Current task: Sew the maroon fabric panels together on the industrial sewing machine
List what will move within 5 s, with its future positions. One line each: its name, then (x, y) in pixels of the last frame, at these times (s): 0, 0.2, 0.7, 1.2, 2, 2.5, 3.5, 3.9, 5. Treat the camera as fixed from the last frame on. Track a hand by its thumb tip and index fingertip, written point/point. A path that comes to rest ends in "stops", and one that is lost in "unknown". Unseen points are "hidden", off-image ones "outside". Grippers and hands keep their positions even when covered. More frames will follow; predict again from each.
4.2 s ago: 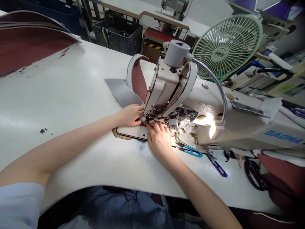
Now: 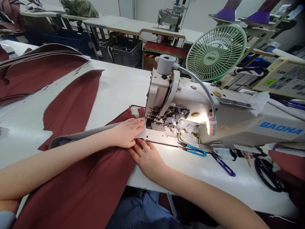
large maroon panel with black tab: (86, 184) (94, 177) (101, 173) (99, 172) (104, 170) (104, 169) (105, 169) (97, 169) (97, 163)
grey-backed maroon fabric strip: (91, 134) (89, 133) (90, 133) (90, 132) (95, 129) (97, 129) (99, 125) (99, 121) (106, 115)
left hand: (133, 137)/(143, 129) (131, 137)/(140, 129) (133, 133)/(142, 125) (133, 134)/(143, 127) (139, 133)/(148, 128) (139, 133)/(148, 129) (143, 132)/(145, 133) (145, 127)/(144, 129) (145, 119)/(143, 123)
right hand: (135, 156)/(129, 147) (136, 156)/(129, 147) (135, 157)/(130, 146) (140, 150)/(134, 141) (145, 151)/(141, 142) (147, 151)/(143, 143) (149, 153)/(144, 151) (145, 149)/(141, 142) (136, 140)/(139, 128)

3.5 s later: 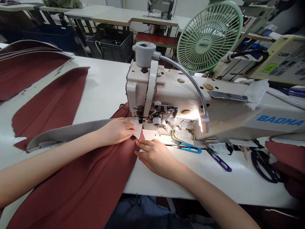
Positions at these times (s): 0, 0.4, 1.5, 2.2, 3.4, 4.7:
large maroon panel with black tab: (88, 179) (80, 180) (81, 172) (81, 170) (47, 204) (68, 189)
grey-backed maroon fabric strip: (79, 131) (80, 126) (90, 117) (90, 119) (66, 144) (72, 149)
left hand: (133, 133)/(135, 134) (135, 128)/(135, 129) (135, 118)/(133, 123) (136, 118)/(136, 121) (121, 150)/(130, 145) (131, 145)/(140, 143)
right hand: (139, 156)/(135, 153) (135, 151)/(132, 144) (126, 142)/(129, 129) (127, 141)/(130, 128) (146, 141)/(141, 139) (143, 136)/(140, 138)

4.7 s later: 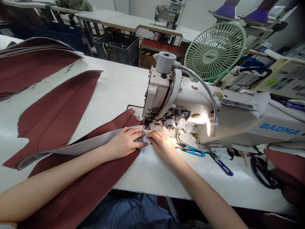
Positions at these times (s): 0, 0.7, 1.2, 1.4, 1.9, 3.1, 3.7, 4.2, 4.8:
large maroon panel with black tab: (79, 184) (79, 184) (82, 183) (82, 183) (81, 185) (89, 177) (81, 180) (82, 159) (85, 157)
grey-backed maroon fabric strip: (83, 146) (82, 147) (84, 146) (84, 146) (82, 145) (94, 132) (96, 130) (109, 116) (110, 114)
left hand: (138, 146)/(147, 144) (133, 143)/(141, 137) (134, 144)/(141, 137) (135, 145)/(142, 139) (133, 145)/(142, 140) (141, 136)/(147, 127) (138, 147)/(146, 134) (138, 136)/(146, 128) (135, 136)/(145, 130)
right hand: (151, 138)/(147, 139) (145, 140)/(142, 133) (145, 141)/(144, 136) (144, 141)/(144, 136) (152, 142)/(143, 141) (152, 135)/(146, 130) (149, 138)/(147, 138) (150, 134)/(147, 128) (149, 135)/(146, 128)

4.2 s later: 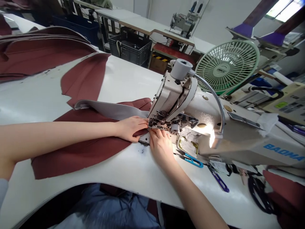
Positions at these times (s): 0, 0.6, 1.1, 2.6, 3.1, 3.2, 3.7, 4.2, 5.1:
large maroon panel with black tab: (83, 149) (86, 148) (93, 135) (85, 97) (96, 98) (96, 99) (92, 99) (85, 100) (95, 100)
grey-backed maroon fabric strip: (114, 111) (116, 110) (122, 112) (119, 156) (108, 163) (110, 161) (110, 162) (108, 165) (106, 160)
curved pointed maroon panel: (86, 78) (86, 78) (85, 75) (46, 161) (16, 163) stops
left hand: (139, 136)/(149, 129) (137, 136)/(147, 131) (69, 87)/(86, 82) (30, 151)/(51, 139) (58, 67)/(65, 76) (60, 69)/(68, 79) (36, 86)/(56, 85) (25, 71)/(3, 46) outside
right hand: (151, 136)/(149, 130) (150, 137)/(148, 129) (139, 146)/(133, 137) (131, 124)/(125, 110) (138, 137)/(124, 129) (138, 137)/(124, 128) (138, 137)/(124, 128) (137, 137)/(123, 128) (133, 133)/(121, 123)

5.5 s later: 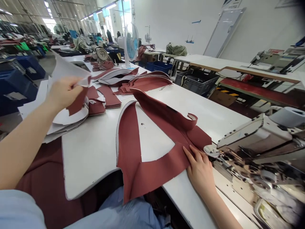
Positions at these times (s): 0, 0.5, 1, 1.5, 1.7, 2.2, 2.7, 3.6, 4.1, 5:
large maroon panel with black tab: (167, 121) (164, 116) (166, 110) (163, 116) (162, 117) (163, 119) (165, 123) (170, 122) (173, 123) (173, 120)
grey-backed maroon fabric strip: (160, 170) (174, 167) (171, 172) (169, 177) hidden hidden hidden hidden hidden hidden
wide grey-backed fabric panel: (69, 73) (139, 173) (146, 162) (160, 165) (149, 166) (154, 171) (158, 173) (167, 176) (174, 178) (182, 179)
left hand: (82, 87)/(86, 87) (156, 173)/(163, 175) (185, 138)/(182, 137) (193, 141)/(186, 144) (204, 157)/(202, 159) (199, 152)/(200, 154) (203, 159)/(204, 162) (208, 160)/(207, 162) (203, 166)/(210, 168) (200, 169)/(211, 169)
right hand: (192, 161)/(185, 148) (191, 167)/(186, 154) (191, 168)/(187, 155) (190, 166)/(187, 155) (188, 167)/(186, 164) (192, 171)/(190, 166) (198, 179)/(195, 175) (203, 182)/(199, 176) (197, 189)/(193, 188) (189, 195)/(188, 185)

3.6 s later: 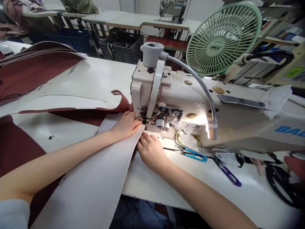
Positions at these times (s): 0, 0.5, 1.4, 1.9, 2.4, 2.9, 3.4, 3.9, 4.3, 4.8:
large maroon panel with black tab: (76, 111) (76, 111) (76, 107) (78, 102) (76, 102) (87, 102) (87, 102) (87, 102) (72, 100) (77, 99)
wide grey-backed fabric panel: (95, 175) (97, 174) (106, 167) (110, 159) (113, 151) (115, 153) (112, 150) (114, 150) (115, 149) (117, 145)
small white label: hidden hidden hidden hidden hidden (229, 159) (231, 163) (137, 130) (140, 130) (142, 128)
left hand: (139, 124)/(140, 125) (134, 133)/(142, 129) (134, 136)/(143, 129) (130, 144)/(139, 140) (132, 135)/(142, 136) (131, 137)/(141, 137) (130, 137)/(141, 137) (129, 135)/(140, 126) (130, 135)/(143, 132) (131, 132)/(143, 130)
right hand: (140, 146)/(137, 142) (133, 158)/(133, 157) (130, 168)/(128, 159) (132, 169)/(131, 164) (137, 158)/(137, 157) (196, 157)/(191, 150) (231, 167)/(226, 165) (145, 136)/(144, 138) (140, 147)/(139, 141) (141, 144)/(140, 137)

